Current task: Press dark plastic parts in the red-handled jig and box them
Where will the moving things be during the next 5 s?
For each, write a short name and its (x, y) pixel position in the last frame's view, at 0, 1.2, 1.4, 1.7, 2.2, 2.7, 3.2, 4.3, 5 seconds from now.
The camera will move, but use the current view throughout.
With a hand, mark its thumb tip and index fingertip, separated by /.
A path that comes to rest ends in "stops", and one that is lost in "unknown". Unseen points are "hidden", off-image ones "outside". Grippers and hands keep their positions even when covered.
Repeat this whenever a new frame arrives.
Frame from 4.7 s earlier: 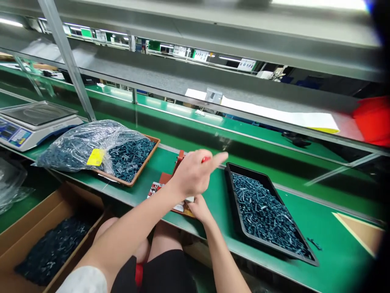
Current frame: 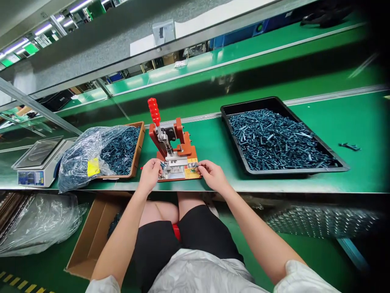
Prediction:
left hand: (162, 158)/(161, 164) (158, 162)/(161, 162) (157, 161)/(161, 156) (163, 165)/(168, 161) (173, 167)/(174, 169) (175, 173)/(176, 168) (176, 172)/(176, 168) (161, 171)/(160, 164) (162, 157)/(164, 148)
right hand: (198, 166)/(196, 167) (197, 168)/(195, 168) (197, 169)/(195, 168) (197, 169)/(195, 168) (198, 168)/(195, 167) (183, 167)/(180, 165) (178, 168)/(174, 163) (181, 167)/(174, 161) (184, 167)/(179, 162)

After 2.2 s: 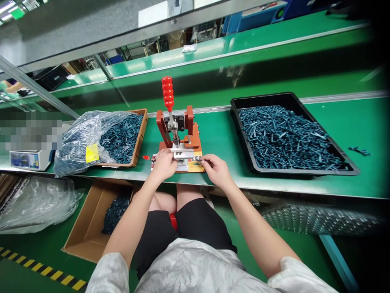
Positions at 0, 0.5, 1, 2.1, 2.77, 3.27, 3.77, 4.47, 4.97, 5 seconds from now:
left hand: (175, 159)/(177, 161) (178, 165)/(178, 160) (178, 164)/(179, 160) (164, 162)/(163, 154) (166, 148)/(168, 138) (167, 100)/(167, 77) (181, 122)/(191, 116) (160, 154)/(163, 161) (143, 152)/(153, 159) (143, 152)/(154, 156)
right hand: (202, 161)/(199, 161) (186, 159)/(183, 157) (181, 160)/(177, 154) (184, 159)/(177, 153) (187, 159)/(182, 154) (186, 160)/(181, 157) unknown

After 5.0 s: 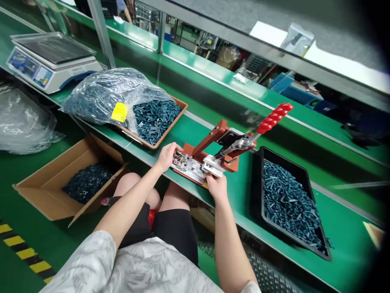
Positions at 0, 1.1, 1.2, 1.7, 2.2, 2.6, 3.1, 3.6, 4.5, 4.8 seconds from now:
dark plastic strip: hidden hidden hidden hidden hidden (293, 201) (227, 174) (220, 173) hidden hidden
left hand: (175, 142)/(179, 150) (102, 165)/(103, 158) (122, 152)/(125, 146) (156, 130)/(156, 126) (156, 126)/(157, 128) (155, 124)/(157, 124) (172, 140)/(172, 137) (194, 160)/(195, 161) (196, 169)/(198, 164) (196, 172)/(199, 165)
right hand: (206, 169)/(205, 167) (275, 194)/(274, 195) (270, 194)/(270, 194) (279, 195)/(274, 193) (304, 197)/(294, 197) (307, 197)/(294, 197) (229, 172)/(224, 173) (223, 174)/(219, 173) (211, 172)/(208, 170) (204, 169)/(201, 162)

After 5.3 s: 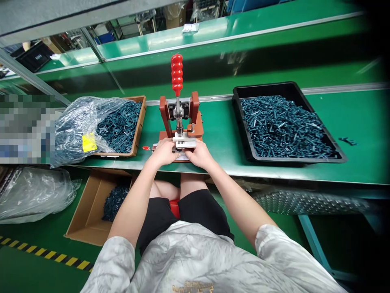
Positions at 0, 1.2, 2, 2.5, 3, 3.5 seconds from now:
left hand: (180, 154)/(181, 147) (169, 131)/(171, 121) (183, 59)/(189, 40) (191, 127)/(200, 121) (187, 108)/(199, 102) (155, 121)/(155, 107)

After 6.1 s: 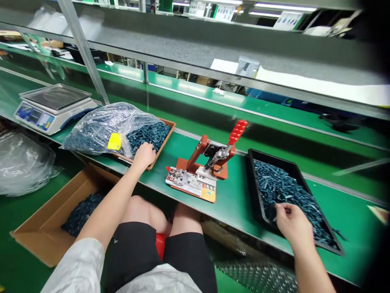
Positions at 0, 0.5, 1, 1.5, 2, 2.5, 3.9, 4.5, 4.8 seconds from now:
large red press lever: (238, 132) (238, 132) (238, 132) (238, 132) (238, 132) (238, 132) (238, 132) (238, 132) (254, 133)
small red toggle clamp handle: (168, 169) (168, 169) (168, 169) (168, 169) (168, 169) (168, 169) (177, 166) (191, 172) (196, 174)
small dark plastic piece: hidden hidden (146, 143) (187, 172) (187, 173) hidden hidden hidden hidden
dark plastic strip: hidden (258, 193) (228, 188) (228, 189) (223, 187) (212, 185) hidden hidden hidden
left hand: (153, 150)/(153, 150) (152, 148)/(149, 144) (146, 141)/(145, 137) (189, 175)/(189, 174) (189, 174)/(190, 177) (191, 176)/(192, 176) (179, 150)/(179, 141) (190, 146)/(193, 141) (268, 140)/(261, 119)
right hand: (273, 199)/(275, 205) (259, 192)/(258, 190) (227, 188)/(225, 189) (228, 189)/(225, 189) (227, 189)/(222, 185) (213, 187)/(211, 185) (199, 180)/(195, 176) stops

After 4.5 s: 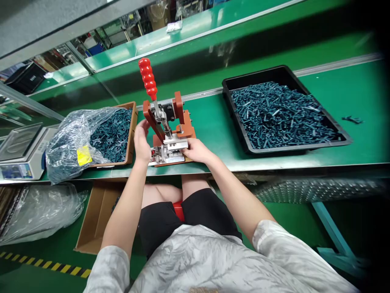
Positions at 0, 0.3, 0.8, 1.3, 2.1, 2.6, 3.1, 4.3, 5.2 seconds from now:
large red press lever: (148, 79) (151, 77) (154, 124) (155, 78) (148, 79) stops
small red toggle clamp handle: (152, 151) (152, 152) (152, 152) (152, 152) (147, 154) (141, 153) stops
dark plastic strip: hidden hidden hidden hidden hidden hidden hidden (269, 126) (204, 140)
left hand: (139, 126)/(148, 116) (147, 83)/(147, 53) (178, 129)/(157, 105) (144, 47)/(160, 53) (143, 144)/(147, 155) (142, 162)/(136, 156) (140, 195)/(142, 193) unknown
right hand: (181, 148)/(178, 148) (182, 150)/(177, 148) (185, 151)/(175, 146) (183, 147)/(178, 146) (182, 149)/(176, 146) (184, 147)/(180, 147) (208, 163)/(201, 160) (268, 116)/(269, 123) (202, 141)/(204, 140)

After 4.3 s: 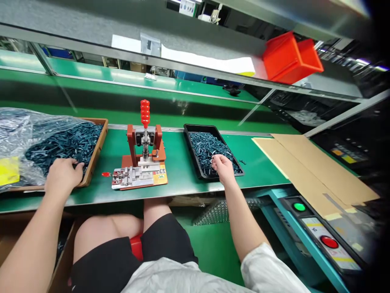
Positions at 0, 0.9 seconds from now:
dark plastic strip: (213, 161) (172, 166)
right hand: (212, 155)/(212, 159) (171, 167)/(171, 166)

